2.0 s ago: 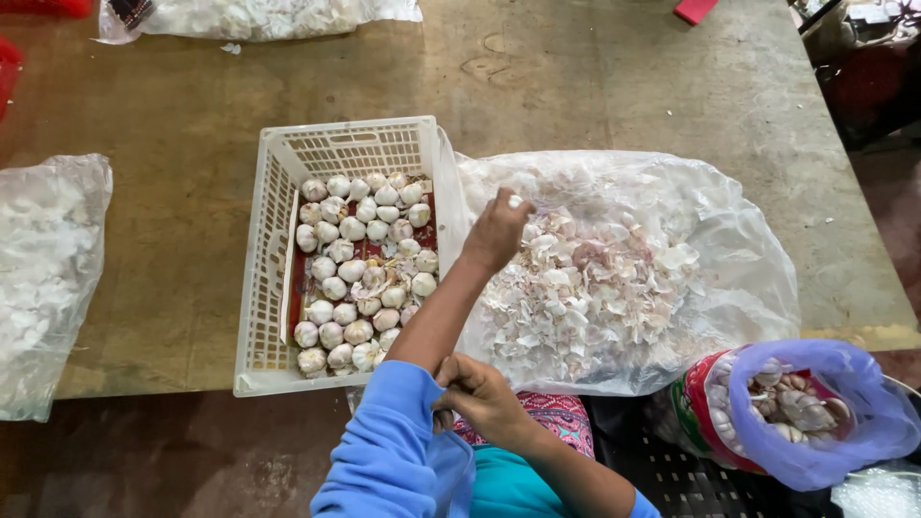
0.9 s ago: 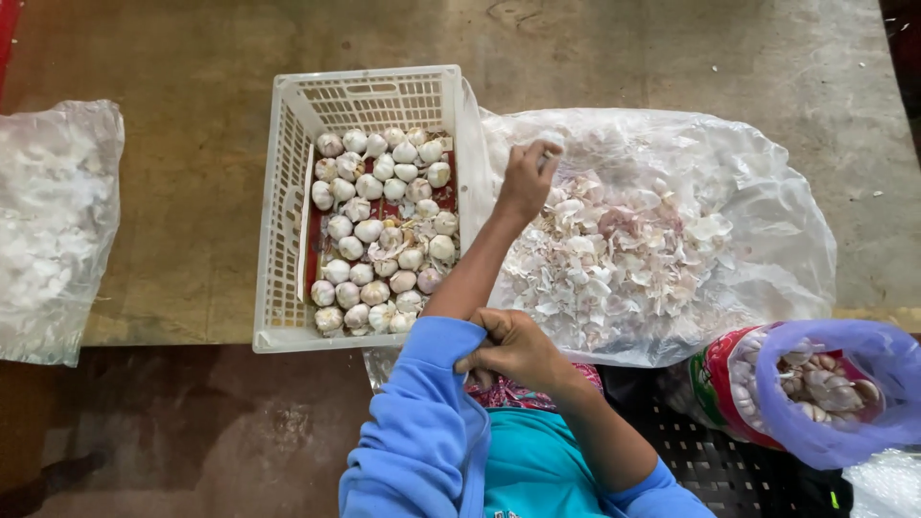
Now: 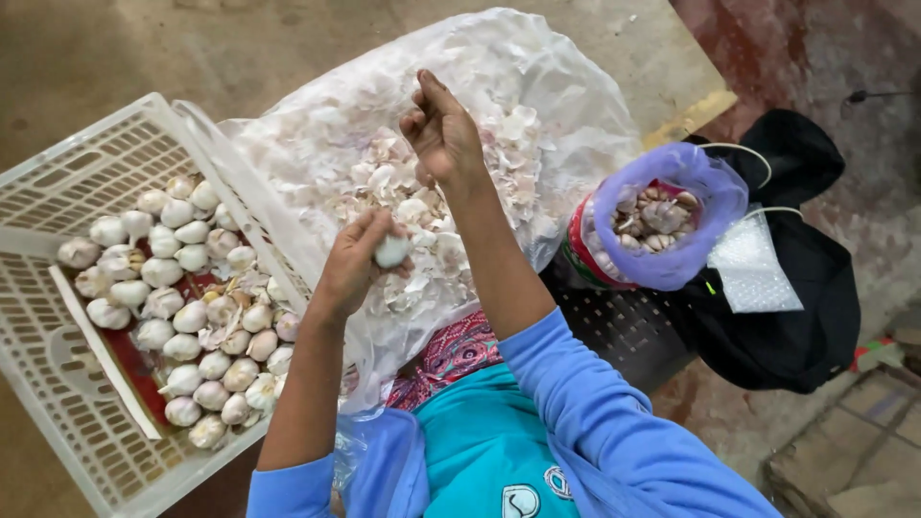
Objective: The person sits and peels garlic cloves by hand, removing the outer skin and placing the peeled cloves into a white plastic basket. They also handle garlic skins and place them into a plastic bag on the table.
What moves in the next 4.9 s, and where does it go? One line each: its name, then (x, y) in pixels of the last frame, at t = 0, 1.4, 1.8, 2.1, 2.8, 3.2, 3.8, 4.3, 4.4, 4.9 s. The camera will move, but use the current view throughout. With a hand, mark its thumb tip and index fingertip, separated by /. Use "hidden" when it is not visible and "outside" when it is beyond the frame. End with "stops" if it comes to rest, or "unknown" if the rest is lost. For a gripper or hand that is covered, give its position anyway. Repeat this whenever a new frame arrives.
white garlic bulb: (390, 250) (506, 349) (494, 337) (485, 327) (463, 306) (387, 212) (402, 229) (399, 235) (399, 235) (407, 240)
left hand: (390, 219)/(399, 236) (541, 326)/(527, 335) (548, 345)/(548, 328) (535, 360)/(535, 322) (484, 282)/(493, 279) (391, 225)/(381, 180) (409, 241)/(404, 203) (407, 246)/(408, 221) stops
right hand: (419, 72)/(420, 72) (341, 187)/(344, 191) (374, 135)/(371, 136) (407, 83)/(409, 84) (401, 252)/(403, 246) (405, 225)/(407, 196) (404, 232)/(405, 226) (412, 225)/(416, 231) (405, 228)/(413, 233) (408, 222)/(410, 254)

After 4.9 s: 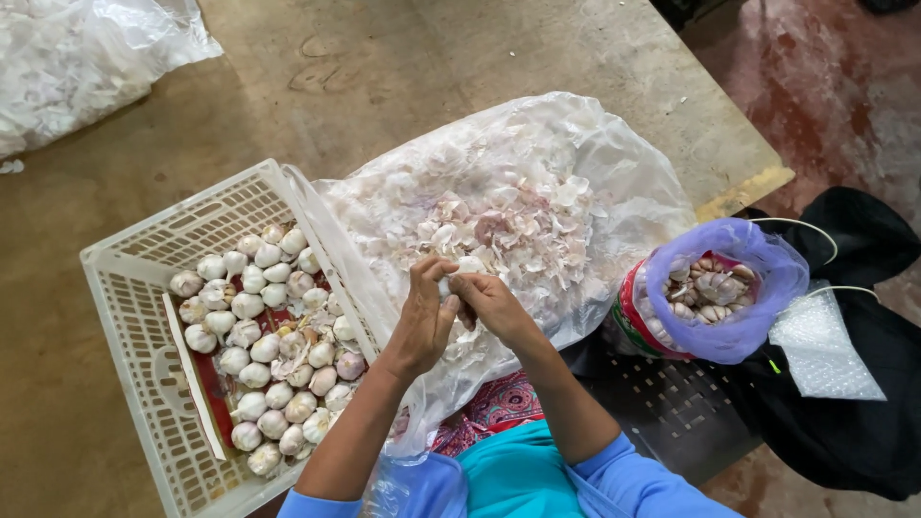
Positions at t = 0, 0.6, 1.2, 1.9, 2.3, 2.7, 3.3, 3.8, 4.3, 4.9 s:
white garlic bulb: (450, 288) (438, 304) (427, 295) (422, 295) (417, 295) (420, 297) (424, 313) (438, 322) stops
left hand: (453, 298)/(456, 267) (433, 266)/(449, 278) (425, 261)/(441, 269) (428, 265)/(438, 269) (423, 267)/(430, 267) (422, 268)/(427, 267) (410, 296)/(418, 286) (415, 301)/(426, 306) (420, 297)/(425, 292) (414, 307)/(412, 312)
right hand: (453, 272)/(452, 301) (436, 306)/(467, 322) (432, 301)/(428, 293) (433, 302)/(428, 300) (431, 308)/(425, 305) (438, 303)/(433, 303) (474, 280)/(469, 279) (444, 326)/(439, 320) (447, 333)/(441, 334) (449, 321)/(442, 320)

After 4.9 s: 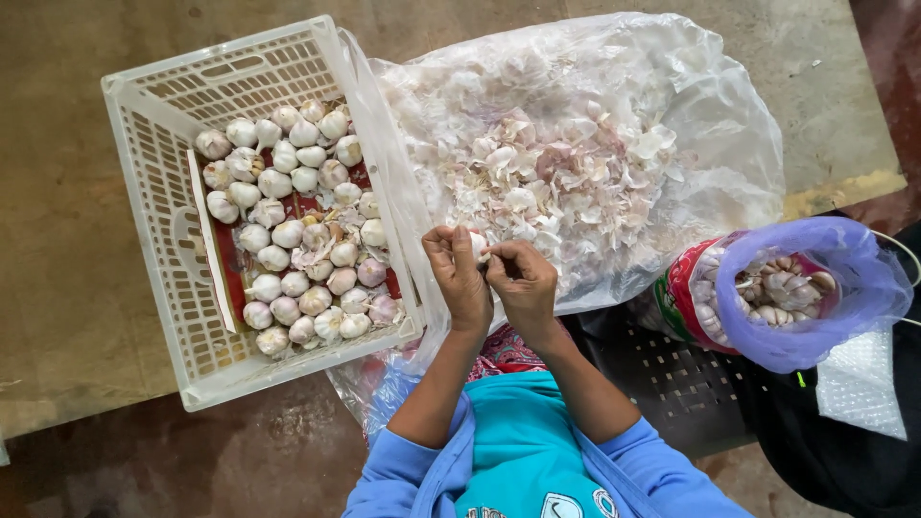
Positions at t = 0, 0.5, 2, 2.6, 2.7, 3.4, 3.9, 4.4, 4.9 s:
white garlic bulb: (476, 249) (490, 252) (504, 247) (503, 243) (503, 241) (494, 244) (490, 257) (495, 244) (492, 243)
left hand: (459, 229)/(454, 234) (493, 249)/(494, 239) (484, 251)/(493, 243) (515, 265)/(500, 227) (516, 263)/(497, 223) (514, 262)/(487, 228) (496, 264)/(488, 231) (504, 264)/(486, 221) (503, 258)/(493, 217)
right hand: (493, 253)/(486, 251) (505, 234)/(501, 233) (545, 234)/(548, 236) (521, 244)/(518, 235) (521, 245)/(518, 238) (524, 244)/(523, 246) (552, 213)/(552, 209) (511, 254)/(507, 251) (515, 251)/(514, 256)

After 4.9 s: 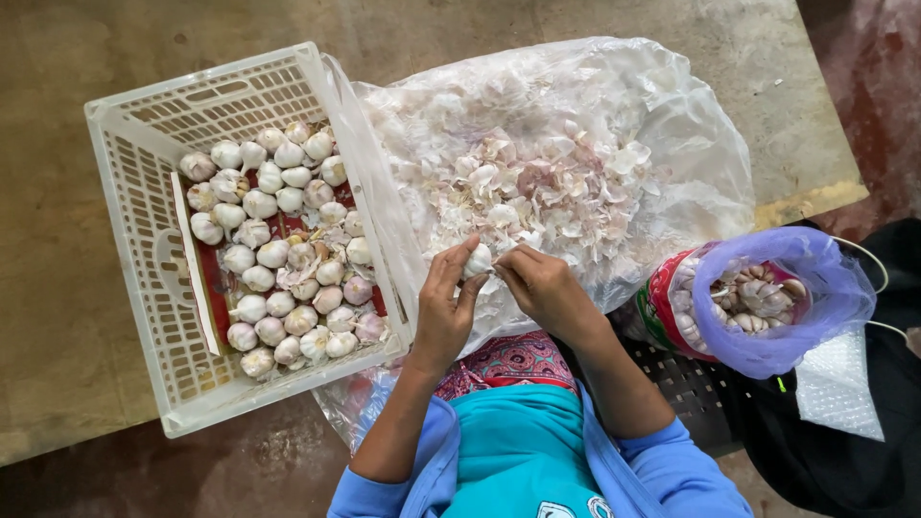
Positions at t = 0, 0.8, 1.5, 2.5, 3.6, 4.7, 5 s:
right hand: (498, 268)/(497, 272) (512, 246)/(513, 247) (498, 265)/(488, 260) (493, 269)/(487, 265) (497, 268)/(498, 255) (497, 268)/(492, 264) (496, 267)/(490, 271)

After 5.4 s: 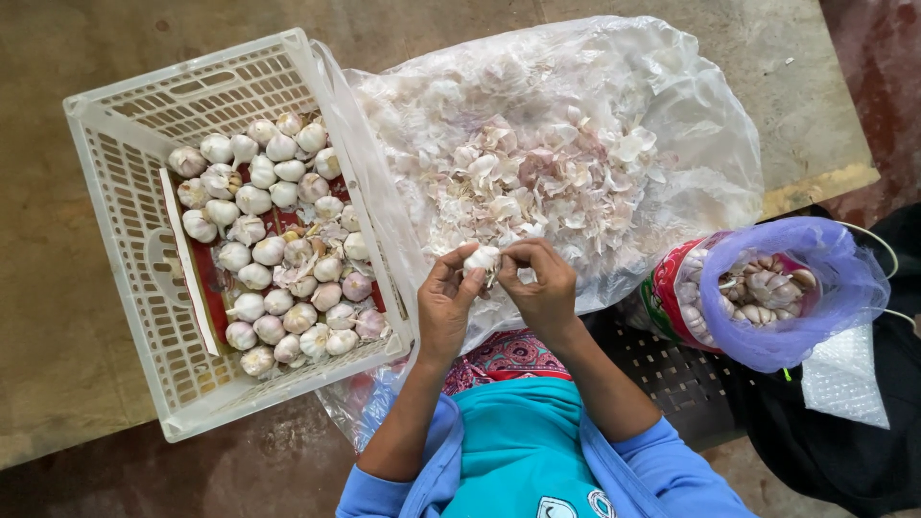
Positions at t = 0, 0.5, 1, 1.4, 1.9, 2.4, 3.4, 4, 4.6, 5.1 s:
white garlic bulb: (482, 263) (486, 265) (475, 264) (471, 267) (480, 273) (478, 265) (478, 263) (482, 279) (472, 279) (472, 274)
left hand: (482, 269)/(473, 244) (484, 277)/(473, 247) (479, 276)/(464, 247) (486, 274)/(472, 245) (472, 272)/(474, 246) (473, 271)/(467, 241) (474, 272)/(466, 243) (472, 274)/(473, 251) (464, 267)/(467, 256) (459, 264)/(465, 259)
right hand: (506, 254)/(503, 256) (511, 246)/(503, 235) (493, 270)/(491, 271) (492, 270)/(488, 270) (522, 236)/(521, 236) (494, 272)/(494, 250) (494, 272)/(496, 259) (513, 243)/(512, 245) (484, 284)/(484, 266) (491, 277)/(488, 265)

